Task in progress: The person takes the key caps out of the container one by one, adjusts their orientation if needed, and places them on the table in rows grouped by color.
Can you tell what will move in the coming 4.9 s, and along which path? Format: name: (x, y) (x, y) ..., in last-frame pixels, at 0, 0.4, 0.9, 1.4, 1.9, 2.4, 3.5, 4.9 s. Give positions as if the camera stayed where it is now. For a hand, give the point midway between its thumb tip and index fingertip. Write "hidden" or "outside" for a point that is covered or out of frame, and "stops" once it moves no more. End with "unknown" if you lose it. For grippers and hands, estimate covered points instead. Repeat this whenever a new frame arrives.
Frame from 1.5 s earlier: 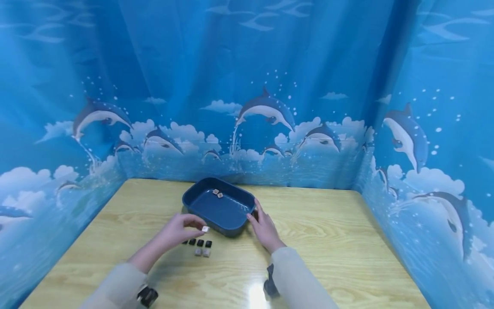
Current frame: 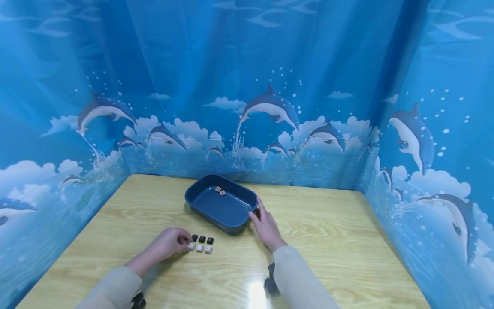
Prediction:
left hand: (190, 248) (191, 241) (206, 221) (219, 206) (221, 199) (223, 198) (225, 201) (224, 203)

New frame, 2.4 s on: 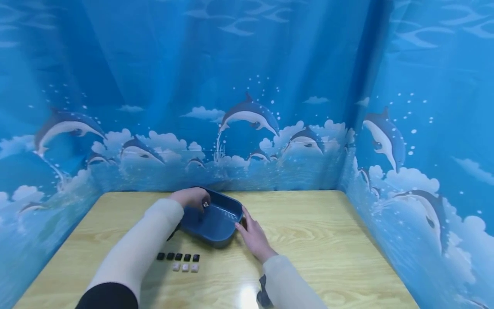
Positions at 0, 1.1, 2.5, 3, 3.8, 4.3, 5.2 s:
white key cap: (205, 204) hidden hidden (217, 206) (200, 212) (181, 227) (164, 262)
left hand: (206, 209) (209, 212) (208, 214) (218, 210) (201, 213) (183, 227) (162, 265)

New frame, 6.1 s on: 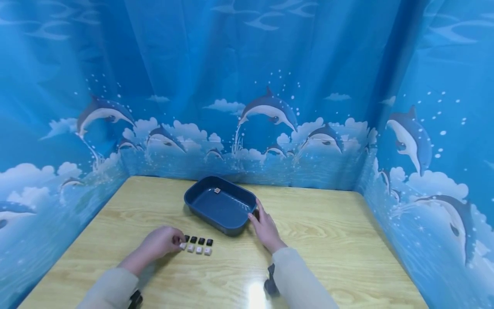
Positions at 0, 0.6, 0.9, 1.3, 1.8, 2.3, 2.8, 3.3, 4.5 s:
left hand: (181, 248) (183, 240) (188, 231) (197, 215) (208, 198) (216, 185) (215, 182) (213, 184) (222, 194)

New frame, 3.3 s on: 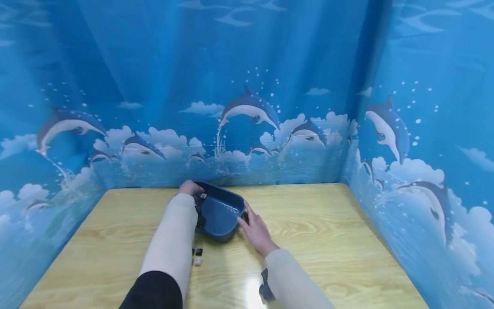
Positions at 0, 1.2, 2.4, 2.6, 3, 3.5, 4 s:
white key cap: (204, 196) hidden (208, 194) (204, 199) (189, 213) (173, 233) (161, 252)
left hand: (198, 190) (208, 199) (209, 194) (204, 198) (188, 214) (171, 236) (158, 254)
right hand: (241, 209) (242, 209) (241, 208) (241, 208) (241, 207) (253, 212) (266, 220)

